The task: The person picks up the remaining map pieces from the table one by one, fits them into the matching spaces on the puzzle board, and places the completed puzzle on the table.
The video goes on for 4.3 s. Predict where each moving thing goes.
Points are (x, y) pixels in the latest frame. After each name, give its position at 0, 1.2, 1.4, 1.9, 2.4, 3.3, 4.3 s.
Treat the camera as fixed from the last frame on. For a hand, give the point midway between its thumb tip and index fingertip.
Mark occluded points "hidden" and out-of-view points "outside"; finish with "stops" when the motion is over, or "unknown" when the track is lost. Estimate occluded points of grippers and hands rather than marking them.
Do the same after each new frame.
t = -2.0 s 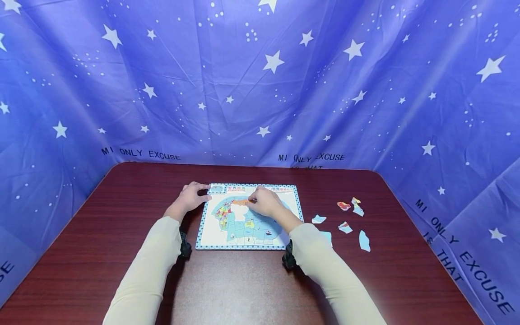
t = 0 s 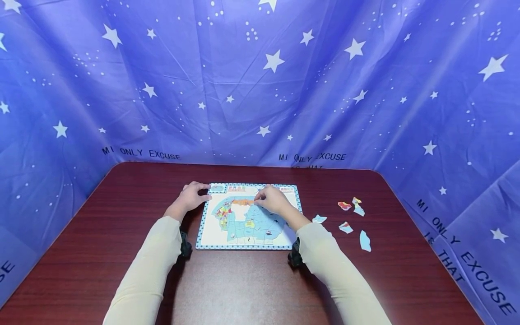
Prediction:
right hand: (257, 203) (259, 203) (261, 202) (274, 199) (291, 196) (323, 197) (349, 203)

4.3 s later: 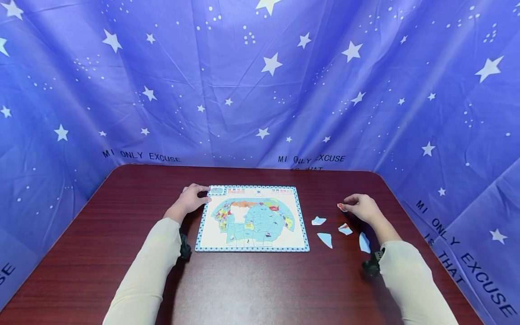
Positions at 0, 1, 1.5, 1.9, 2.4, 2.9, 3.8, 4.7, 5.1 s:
red and orange map puzzle piece: (343, 207) (343, 207) (343, 206) (340, 205) (332, 204) (323, 202) (304, 200) (291, 201) (286, 201)
right hand: (349, 204) (348, 208) (348, 208) (346, 207) (337, 206) (327, 205) (308, 202) (295, 203) (290, 204)

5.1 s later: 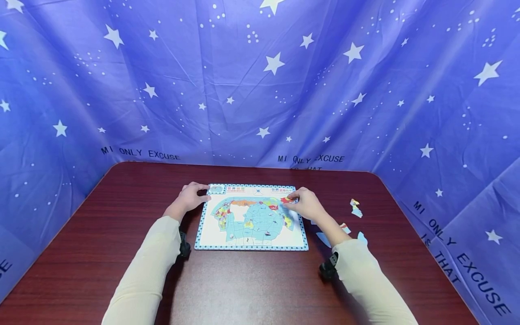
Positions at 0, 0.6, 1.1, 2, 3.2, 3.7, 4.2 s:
red and orange map puzzle piece: (286, 200) (279, 201) (273, 202) (264, 204) (245, 207) (240, 208) (235, 208)
right hand: (290, 203) (283, 204) (275, 204) (267, 206) (247, 210) (241, 210) (238, 210)

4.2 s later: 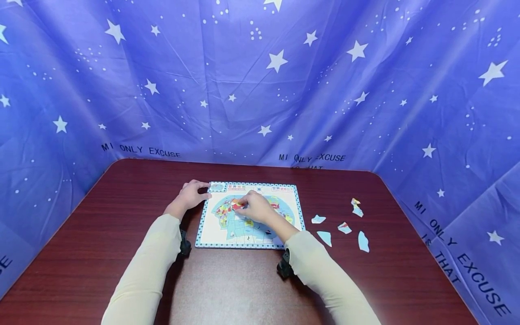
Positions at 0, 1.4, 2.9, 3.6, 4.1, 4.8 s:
red and orange map puzzle piece: (236, 207) (237, 206) (238, 207) (237, 208) (240, 206) (252, 201)
right hand: (239, 209) (239, 208) (241, 210) (241, 210) (245, 209) (256, 204)

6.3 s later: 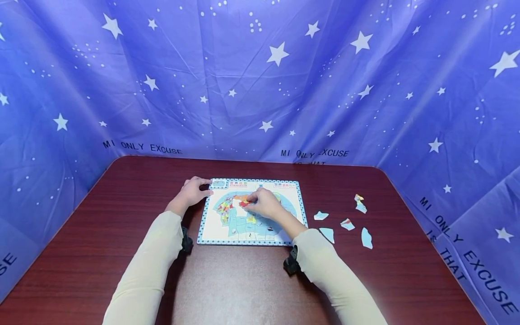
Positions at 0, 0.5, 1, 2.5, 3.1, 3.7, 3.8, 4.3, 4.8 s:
right hand: (248, 205) (249, 206) (250, 204) (242, 206) (242, 206) (243, 206) (244, 206) (253, 203) (267, 197)

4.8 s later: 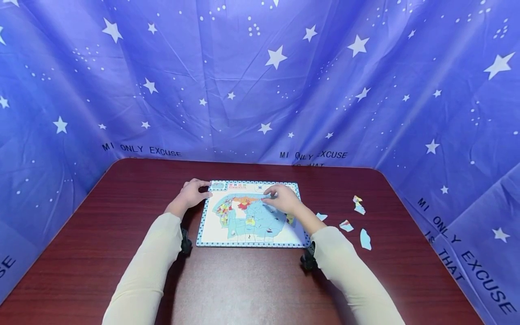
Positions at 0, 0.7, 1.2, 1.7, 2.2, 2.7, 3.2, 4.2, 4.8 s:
right hand: (266, 199) (298, 191) (328, 189) (354, 194) (365, 204) stops

